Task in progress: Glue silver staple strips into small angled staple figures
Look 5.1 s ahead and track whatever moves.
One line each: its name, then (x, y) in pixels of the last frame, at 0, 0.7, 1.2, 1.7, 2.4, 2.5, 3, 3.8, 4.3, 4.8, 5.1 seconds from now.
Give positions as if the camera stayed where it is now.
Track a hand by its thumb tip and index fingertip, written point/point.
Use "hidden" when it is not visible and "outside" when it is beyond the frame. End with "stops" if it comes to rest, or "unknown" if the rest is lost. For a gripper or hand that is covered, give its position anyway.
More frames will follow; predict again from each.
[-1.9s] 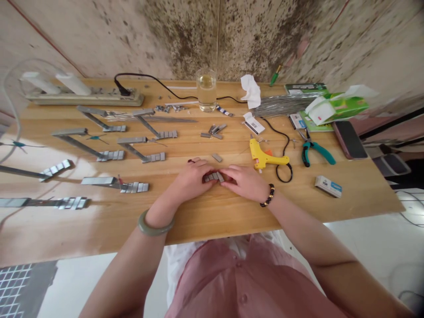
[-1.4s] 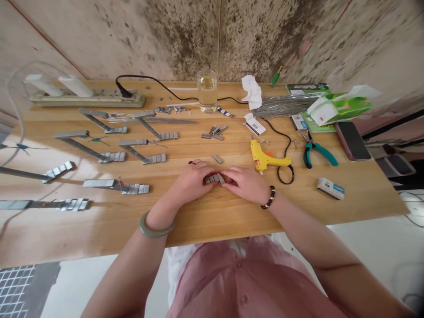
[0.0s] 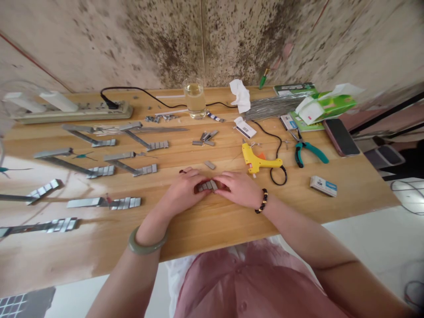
segmented silver staple assembly: (207, 185) (206, 185) (205, 183) (206, 182) (206, 182) (206, 182) (206, 182) (205, 182) (204, 181) (200, 180) hidden
right hand: (215, 192)/(212, 181) (214, 191)/(212, 180) (214, 189)/(212, 179) (214, 188)/(212, 178) (214, 188)/(212, 178) (214, 188)/(212, 178) (214, 188)/(212, 178) (214, 187)/(211, 179) (216, 185)/(212, 174) stops

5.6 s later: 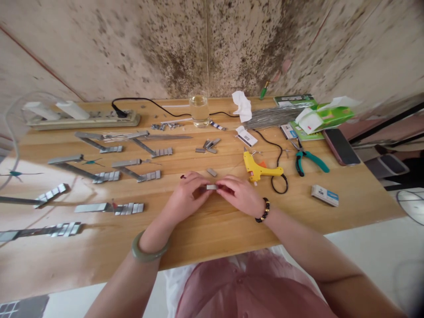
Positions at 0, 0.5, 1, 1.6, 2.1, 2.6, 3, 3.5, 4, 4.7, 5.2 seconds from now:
short silver staple strip: (211, 187) (211, 188) (213, 187) (214, 185) (214, 185) (215, 185) (215, 185) (215, 184) (214, 183) (207, 179) (202, 176)
left hand: (212, 189)/(214, 186) (213, 191)/(216, 188) (213, 190)/(216, 188) (210, 189)/(213, 188) (210, 189)/(214, 187) (211, 189)/(214, 188) (211, 188)/(214, 187) (210, 188)/(213, 186) (211, 187)/(213, 185) (207, 183)/(209, 181) (200, 175)/(202, 170)
right hand: (217, 190)/(214, 187) (217, 191)/(213, 186) (218, 188)/(214, 188) (218, 188)/(211, 185) (217, 188)/(211, 185) (217, 189)/(214, 188) (217, 189)/(214, 187) (217, 187)/(214, 186) (217, 186)/(214, 186) (218, 185)/(215, 184) (223, 186)/(224, 191)

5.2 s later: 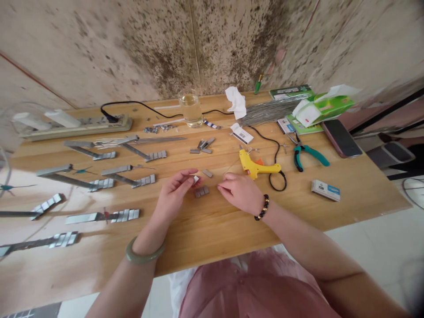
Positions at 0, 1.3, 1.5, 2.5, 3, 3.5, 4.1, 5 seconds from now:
short silver staple strip: (196, 178) (202, 184) (207, 187) (212, 189) stops
left hand: (194, 178)/(196, 172) (203, 185)/(203, 177) (207, 188)/(208, 178) (205, 193)/(206, 190) stops
right hand: (219, 187)/(221, 192) (217, 185)/(210, 178) (208, 197)/(207, 185) (215, 192)/(211, 187) (216, 193)/(212, 188) (215, 193)/(212, 189) (214, 193)/(211, 190) (217, 183)/(210, 174)

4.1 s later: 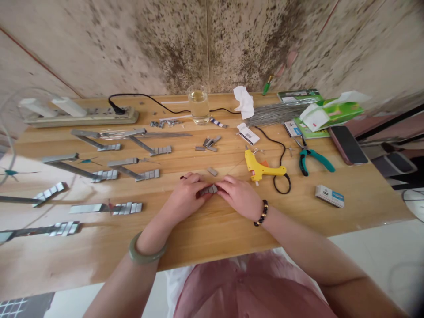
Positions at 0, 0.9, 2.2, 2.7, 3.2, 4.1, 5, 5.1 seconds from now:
segmented silver staple assembly: (209, 190) (207, 189) (196, 174) (199, 176) (201, 177) stops
yellow hot glue gun: (258, 168) (258, 168) (252, 156) (240, 178) (237, 183) stops
left hand: (210, 191)/(214, 187) (210, 190)/(212, 187) (195, 179)/(198, 174) (197, 180)/(201, 174) (198, 182)/(203, 176) (200, 183)/(204, 178) stops
right hand: (218, 192)/(214, 188) (222, 181)/(215, 172) (244, 168)/(245, 168) (236, 189)/(238, 193) (233, 195)/(238, 197) stops

